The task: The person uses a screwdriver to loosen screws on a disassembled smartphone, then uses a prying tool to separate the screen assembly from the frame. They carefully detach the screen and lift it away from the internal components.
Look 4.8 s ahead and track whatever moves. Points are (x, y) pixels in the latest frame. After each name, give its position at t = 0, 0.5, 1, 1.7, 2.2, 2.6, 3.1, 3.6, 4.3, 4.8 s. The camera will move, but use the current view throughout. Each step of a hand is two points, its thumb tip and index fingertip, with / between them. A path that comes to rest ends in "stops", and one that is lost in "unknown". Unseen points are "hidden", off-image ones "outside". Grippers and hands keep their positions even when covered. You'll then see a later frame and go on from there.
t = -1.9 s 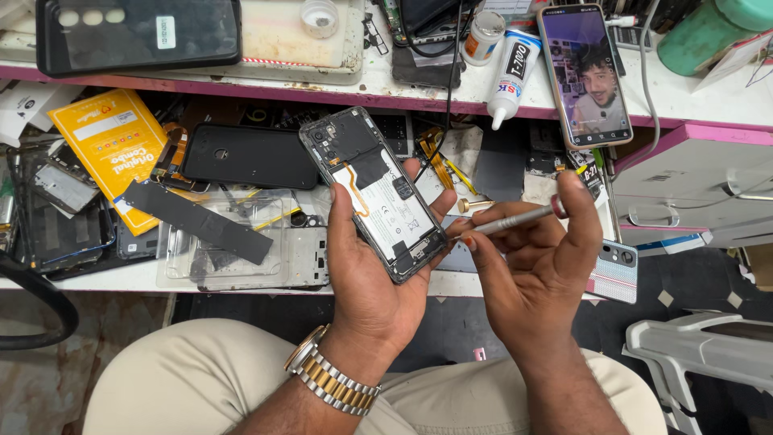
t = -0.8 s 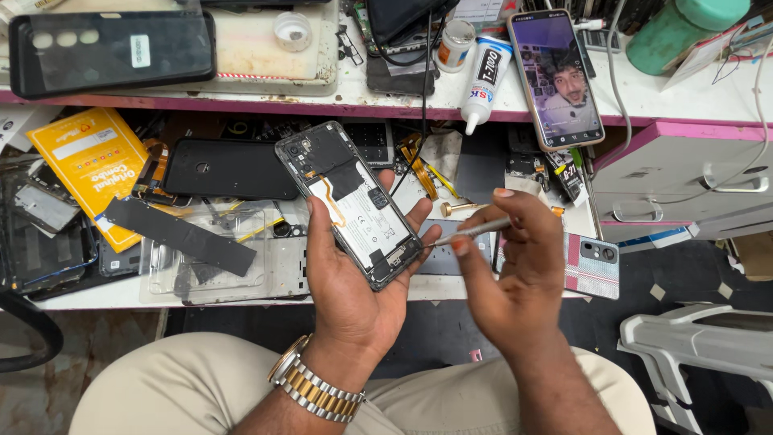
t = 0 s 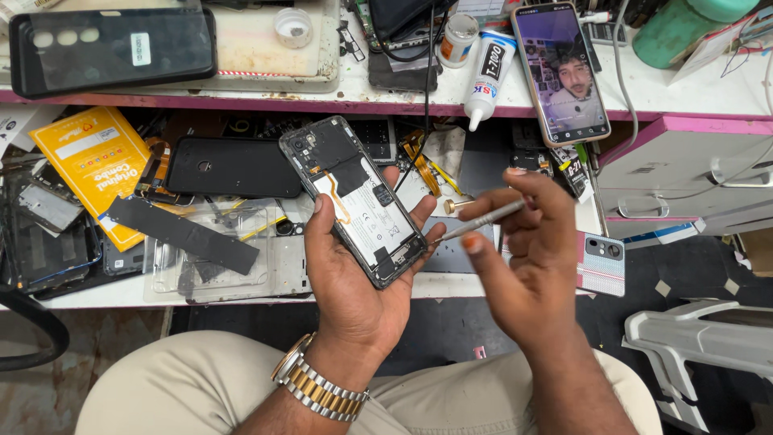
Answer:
silver screwdriver with pink cap: (486, 220) (482, 223) (490, 219) (501, 184) (508, 201) (493, 210) (473, 232) (486, 226) (492, 220) (493, 220)
left hand: (315, 200)/(372, 168) (316, 199)/(372, 168) (316, 199)/(372, 167) (312, 199)/(367, 167) (319, 198)/(376, 167) (319, 199)/(376, 166) (316, 203)/(394, 171) (300, 203)/(370, 164) (308, 197)/(378, 168) (313, 197)/(380, 169)
right hand: (471, 237)/(509, 181) (457, 239)/(506, 175) (461, 236)/(526, 164) (463, 225)/(488, 155) (476, 223)/(552, 164) (455, 234)/(561, 172) (452, 255)/(502, 204) (460, 258)/(522, 208) (483, 238)/(536, 181) (485, 238)/(533, 185)

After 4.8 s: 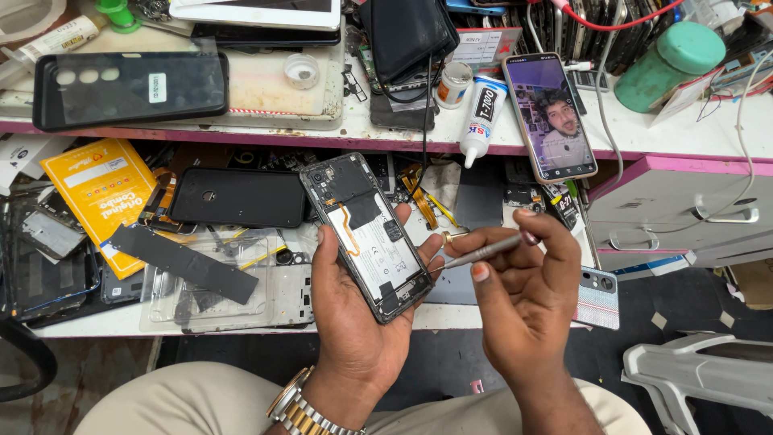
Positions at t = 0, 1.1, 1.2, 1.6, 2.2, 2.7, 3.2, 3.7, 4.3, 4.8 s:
disassembled smartphone: (366, 237) (367, 233) (368, 234) (367, 235) (367, 234) (362, 234) (379, 226) (362, 240) (362, 236) (360, 233)
silver screwdriver with pink cap: (486, 251) (490, 247) (489, 246) (488, 247) (492, 245) (461, 245) (436, 235) (450, 229) (506, 210) (529, 203)
left hand: (318, 228)/(380, 202) (320, 227)/(380, 202) (320, 225)/(381, 201) (319, 227)/(379, 200) (321, 225)/(379, 200) (325, 230)/(376, 198) (356, 230)/(408, 207) (329, 226)/(373, 203) (332, 225)/(377, 202) (320, 225)/(372, 200)
right hand: (478, 268)/(521, 220) (470, 261)/(528, 213) (481, 262)/(529, 210) (476, 261)/(527, 211) (475, 261)/(552, 201) (440, 279)/(437, 261) (424, 285)/(431, 272) (462, 266)/(459, 264) (496, 240)/(492, 217) (514, 243)/(512, 215)

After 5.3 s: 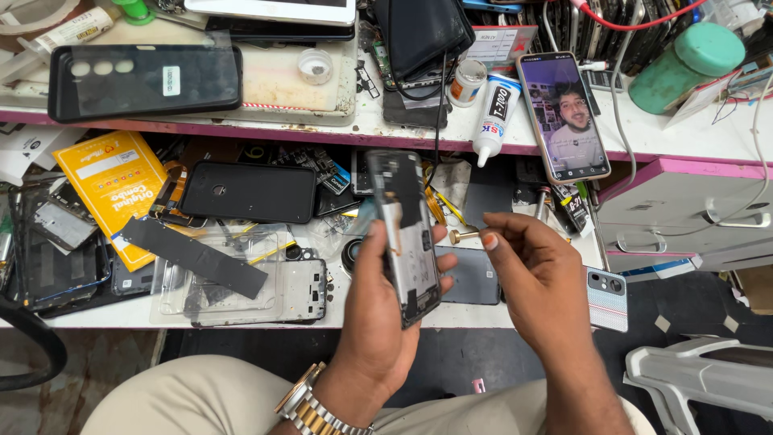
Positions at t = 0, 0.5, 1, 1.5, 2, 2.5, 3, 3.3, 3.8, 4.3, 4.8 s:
disassembled smartphone: (405, 237) (500, 266) (453, 214) (289, 231) (317, 249) (321, 249) (325, 249) (327, 250) (329, 251) (337, 237) (362, 233)
thin SIM ejector pin: hidden hidden hidden hidden hidden hidden hidden hidden hidden (452, 224) (450, 285)
left hand: (371, 229)/(421, 215) (492, 327)/(485, 235) (388, 221)/(320, 165) (220, 197)/(250, 202) (236, 200)/(271, 211) (243, 199)/(280, 208) (250, 198)/(286, 204) (252, 198)/(289, 202) (255, 199)/(291, 199) (289, 193)/(301, 189) (336, 194)/(288, 172)
right hand: (486, 238)/(486, 222) (595, 214)/(524, 234) (538, 242)/(523, 244) (406, 304)/(413, 281) (432, 213)/(420, 200) (425, 193)/(429, 187) (453, 198)/(437, 186) (432, 205)/(430, 192) (434, 200)/(437, 191) (457, 217)/(455, 214) (465, 294)/(473, 287)

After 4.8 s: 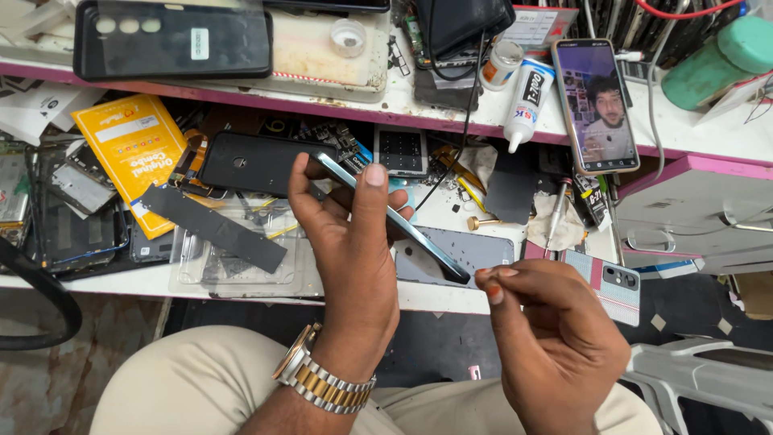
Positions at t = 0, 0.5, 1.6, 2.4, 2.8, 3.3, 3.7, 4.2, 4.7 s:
disassembled smartphone: (393, 217) (396, 222) (398, 226) (386, 228) (367, 210) (381, 218) (381, 216) (393, 212) (419, 221)
thin SIM ejector pin: (482, 275) (472, 277) (467, 276) (454, 278) (499, 268) hidden hidden hidden hidden
left hand: (373, 175)/(317, 150) (382, 182)/(315, 153) (387, 182)/(319, 153) (379, 183)/(317, 153) (397, 179)/(303, 146) (395, 182)/(320, 155) (395, 183)/(322, 155) (428, 199)/(342, 149) (418, 212)/(380, 146)
right hand: (497, 286)/(508, 279) (483, 289)/(489, 277) (478, 285)/(480, 281) (462, 288)/(467, 291) (507, 270)/(520, 265) (470, 217)/(475, 195) (486, 238)/(486, 221) (460, 271)/(456, 252) (463, 273)/(463, 254)

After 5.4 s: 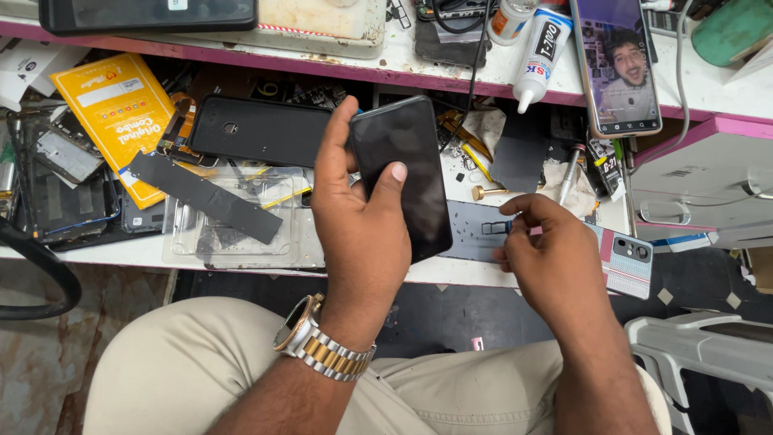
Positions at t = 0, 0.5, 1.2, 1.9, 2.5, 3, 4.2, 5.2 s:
disassembled smartphone: (403, 179) (404, 185) (402, 187) (407, 188) (495, 261) (480, 262) (467, 245) (462, 243)
thin SIM ejector pin: hidden (488, 240) (475, 249) (475, 246) (551, 220) (522, 241) hidden hidden
left hand: (401, 167)/(352, 99) (372, 141)/(335, 118) (388, 142)/(339, 105) (382, 143)/(349, 104) (507, 209)/(485, 169) (476, 198)/(470, 211) (480, 204)/(439, 211) (479, 201)/(438, 209)
right hand: (517, 227)/(506, 216) (503, 234)/(504, 205) (488, 255)/(492, 217) (479, 253)/(499, 226) (549, 236)/(581, 220) (533, 245)/(524, 228) (516, 277)/(541, 212) (517, 274)/(549, 199)

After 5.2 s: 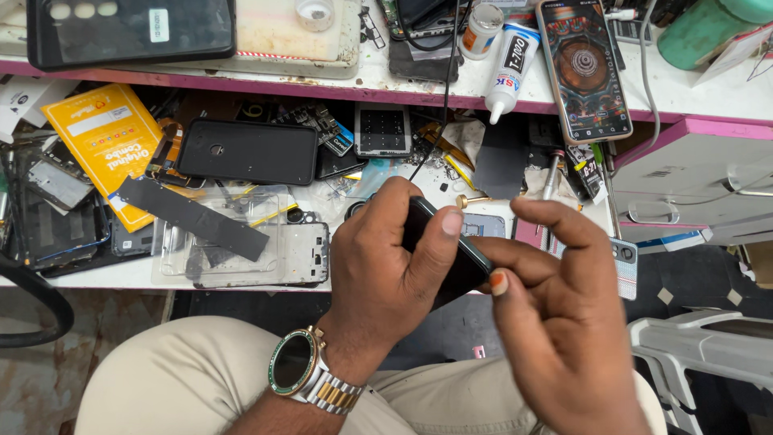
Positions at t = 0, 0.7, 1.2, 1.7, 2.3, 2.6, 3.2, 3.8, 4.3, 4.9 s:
disassembled smartphone: (444, 254) (370, 257) (361, 253) (361, 250) (193, 213) (207, 216) (249, 228) (389, 270) (394, 274) (418, 324)
grey phone back cover: (481, 226) (481, 226) (481, 226) (481, 226) (438, 235) (432, 243) (441, 259) stops
crumpled white tissue: (547, 188) (547, 188) (568, 195) (624, 176) (568, 165) (568, 165) (568, 165) (568, 165) (568, 165) hidden
left hand: (457, 213)/(422, 220) (280, 157)/(340, 189) (277, 162)/(341, 190) (275, 158)/(339, 190) (63, 156)/(179, 161) (74, 158)/(179, 153) (134, 141)/(221, 161) (318, 162)/(363, 196) (336, 159)/(379, 200) (463, 236)/(447, 272)
right hand: (501, 281)/(527, 207) (574, 218)/(578, 206) (587, 204)/(584, 202) (652, 181)/(655, 173) (472, 263)/(471, 210) (470, 273)/(462, 217) (447, 255)/(452, 221) (445, 210)/(450, 205) (447, 217)/(452, 205) (514, 175)/(519, 171)

